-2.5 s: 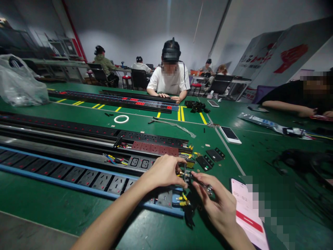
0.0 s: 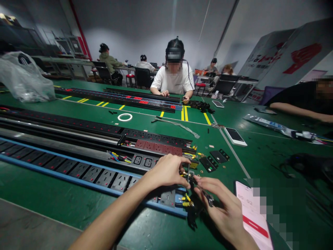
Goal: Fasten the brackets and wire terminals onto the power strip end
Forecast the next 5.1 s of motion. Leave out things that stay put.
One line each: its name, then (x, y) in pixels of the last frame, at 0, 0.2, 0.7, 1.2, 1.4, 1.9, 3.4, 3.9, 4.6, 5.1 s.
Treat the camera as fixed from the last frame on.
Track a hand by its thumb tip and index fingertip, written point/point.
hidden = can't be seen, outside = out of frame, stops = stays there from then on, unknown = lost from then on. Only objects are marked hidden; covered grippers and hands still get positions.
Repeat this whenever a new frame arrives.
small silver wrench: (204, 194) (202, 197) (200, 169) (198, 162) (202, 183) (198, 180) (199, 176) (200, 174) (190, 176) (191, 175)
black angled end bracket: (190, 175) (190, 175) (189, 174) (190, 175) (189, 174) (189, 174) (188, 176) (187, 170) stops
left hand: (191, 189)/(192, 163) (191, 189)/(192, 163) (192, 190)/(192, 164) (191, 190)/(193, 163) (190, 188)/(192, 163) (191, 188)/(192, 164) (182, 172)/(189, 167) (182, 169)/(189, 157) (191, 184)/(190, 160) (192, 184)/(189, 160)
right hand: (200, 192)/(197, 188) (199, 192)/(195, 189) (195, 174)/(195, 171) (197, 165)/(199, 164) (198, 184)/(196, 179) (195, 182)/(192, 178) (189, 176)/(188, 177) (189, 171)/(186, 169) (193, 177)/(186, 172) (192, 175)/(187, 173)

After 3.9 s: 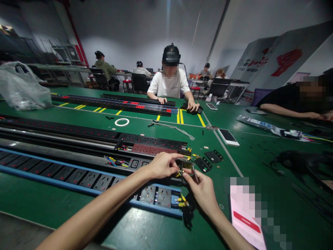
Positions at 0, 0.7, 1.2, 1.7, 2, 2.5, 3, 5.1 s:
small silver wrench: (195, 175) (186, 177) (186, 176) (222, 174) (211, 169) (199, 171) (198, 172) hidden
left hand: (177, 171)/(185, 159) (186, 185)/(185, 162) (187, 185)/(185, 162) (187, 187)/(185, 162) stops
right hand: (184, 173)/(182, 171) (188, 178)/(182, 173) (187, 176)/(182, 175) (214, 177)/(209, 177) (205, 175)/(201, 175) (196, 175)/(195, 178) (187, 175)/(185, 173) unknown

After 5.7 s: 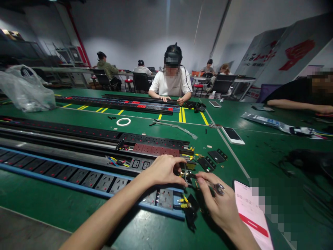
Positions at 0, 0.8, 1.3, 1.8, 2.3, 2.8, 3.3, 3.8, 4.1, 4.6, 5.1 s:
small silver wrench: (212, 185) (218, 188) (203, 192) (204, 193) (197, 196) (193, 164) (189, 155) (189, 157) (194, 157) (201, 178) (197, 188)
right hand: (202, 181)/(197, 178) (203, 181)/(200, 176) (193, 187)/(191, 182) (195, 189)/(190, 183) (193, 188)/(185, 180) (189, 171)/(188, 169) (185, 160)/(187, 161) (184, 159)/(186, 162) (189, 163)/(189, 163) (195, 177)/(193, 171) (192, 185)/(190, 181)

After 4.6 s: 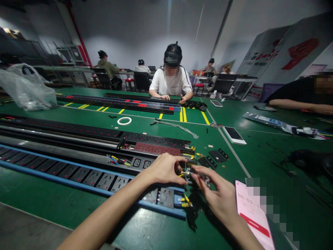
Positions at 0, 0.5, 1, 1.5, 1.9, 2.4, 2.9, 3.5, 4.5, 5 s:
small silver wrench: (202, 177) (198, 187) (198, 157) (204, 163) (197, 178) (192, 192) (192, 155) (197, 182) (191, 199) (191, 155)
right hand: (195, 176)/(194, 171) (193, 184)/(190, 180) (190, 165)/(191, 164) (197, 168)/(197, 164) (193, 181)/(189, 175) (192, 185)/(187, 183) (187, 162)/(189, 162) (195, 183)/(191, 179) (193, 188)/(188, 187) (188, 162)/(189, 163)

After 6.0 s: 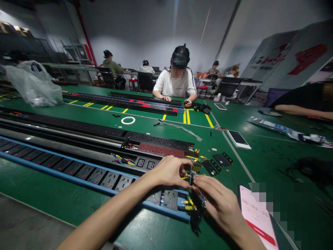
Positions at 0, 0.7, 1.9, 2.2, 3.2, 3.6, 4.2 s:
small silver wrench: (200, 196) (200, 159) (204, 190) (198, 198) (200, 158) (217, 160) (234, 170)
right hand: (199, 191)/(192, 184) (194, 166)/(195, 166) (201, 188)/(196, 182) (201, 191)/(193, 185) (194, 165)/(195, 168) (210, 162)/(208, 164) (216, 169)/(228, 177)

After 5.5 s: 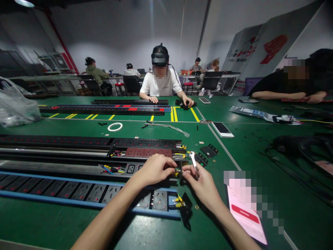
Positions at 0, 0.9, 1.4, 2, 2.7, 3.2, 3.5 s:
small silver wrench: (194, 163) (193, 163) (197, 163) (209, 145) (203, 159) (198, 170) hidden
black bracket plate with holes: (201, 159) (201, 159) (201, 159) (201, 159) (205, 165) (205, 164) hidden
left hand: (175, 171)/(177, 169) (175, 171)/(177, 172) (173, 170)/(179, 170) (176, 155)/(179, 157) (178, 157)/(180, 160) (187, 156)/(185, 154) (182, 152)/(183, 153)
right hand: (184, 171)/(186, 171) (183, 171)/(186, 176) (188, 173)/(189, 173) (211, 156)/(209, 156) (209, 158)/(212, 160) (205, 175)/(204, 173) (194, 153)/(188, 148)

